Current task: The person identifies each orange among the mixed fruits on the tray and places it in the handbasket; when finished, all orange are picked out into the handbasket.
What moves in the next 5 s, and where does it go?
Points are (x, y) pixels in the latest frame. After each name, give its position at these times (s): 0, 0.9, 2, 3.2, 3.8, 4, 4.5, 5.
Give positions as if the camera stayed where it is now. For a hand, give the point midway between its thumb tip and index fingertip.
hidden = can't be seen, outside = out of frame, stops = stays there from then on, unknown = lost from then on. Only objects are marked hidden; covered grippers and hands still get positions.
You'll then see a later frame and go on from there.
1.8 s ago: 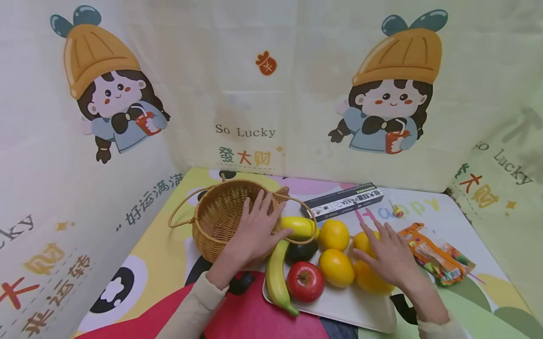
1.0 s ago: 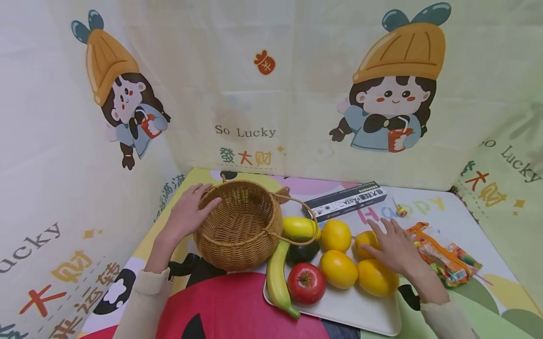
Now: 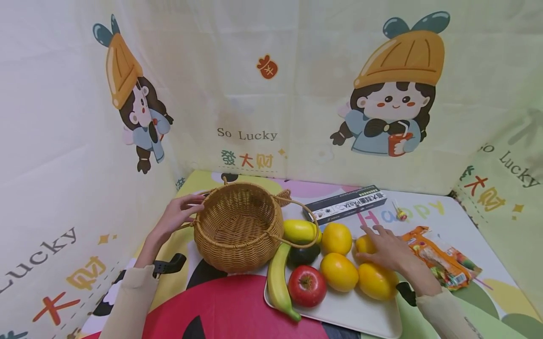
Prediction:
orange: (367, 248) (367, 247) (368, 237) (286, 190) (244, 194) (235, 198) (224, 203) (216, 199)
right hand: (359, 245) (363, 251) (364, 240) (282, 190) (240, 195) (231, 198) (220, 202) (212, 200)

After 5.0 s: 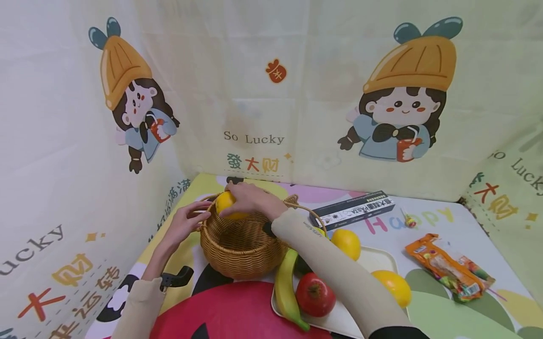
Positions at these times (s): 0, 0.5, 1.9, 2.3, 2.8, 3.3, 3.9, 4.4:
orange: (227, 204) (231, 208) (251, 234) stops
right hand: (220, 204) (222, 207) (232, 206) (238, 199) (280, 205) (335, 221) (360, 254) (373, 280)

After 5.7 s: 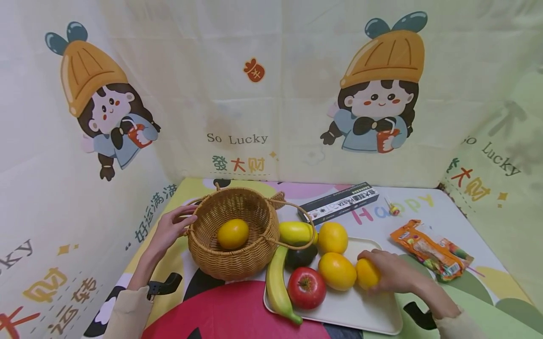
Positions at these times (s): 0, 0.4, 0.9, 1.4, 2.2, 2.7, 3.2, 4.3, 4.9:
orange: (370, 273) (367, 252) (328, 220) (280, 198) (242, 198) (238, 203) (236, 204) (237, 207) (243, 223)
right hand: (363, 281) (360, 259) (322, 225) (274, 203) (234, 201) (229, 206) stops

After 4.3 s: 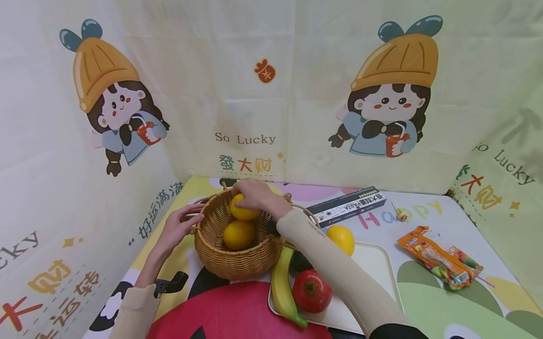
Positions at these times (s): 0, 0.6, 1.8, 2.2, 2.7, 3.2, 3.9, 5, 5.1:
orange: (243, 207) (251, 224) stops
orange: (340, 240) (340, 240) (340, 240) (340, 240) (340, 240) (345, 245) (341, 244) (334, 215) (328, 212)
right hand: (231, 201) (233, 204) (303, 205) (326, 221) (336, 238) (332, 240) (328, 245) (320, 213) (313, 210)

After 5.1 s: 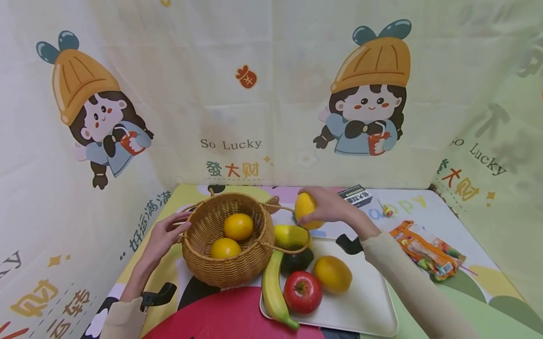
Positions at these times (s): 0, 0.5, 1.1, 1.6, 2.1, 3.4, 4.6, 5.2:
orange: (308, 210) (278, 202) (251, 206) (243, 212) (227, 216) (209, 242) stops
right hand: (299, 210) (268, 201) (240, 207) (231, 213) (215, 215) (223, 215) (291, 217) (319, 252)

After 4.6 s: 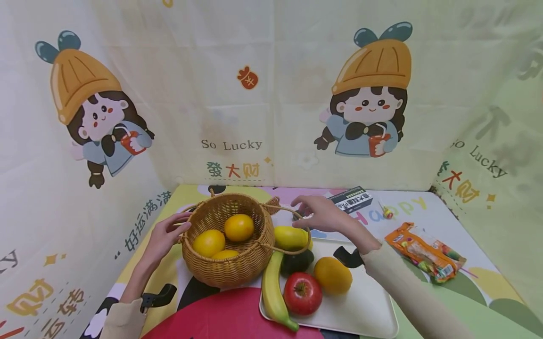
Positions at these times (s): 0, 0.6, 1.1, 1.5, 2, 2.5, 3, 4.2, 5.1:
orange: (333, 275) (333, 275) (328, 275) (328, 275) (329, 266) (320, 237) (289, 213) (236, 214) (233, 231)
right hand: (291, 218) (319, 253) (322, 284) (322, 284) (324, 273) (311, 241) (278, 216) (227, 216) (223, 237)

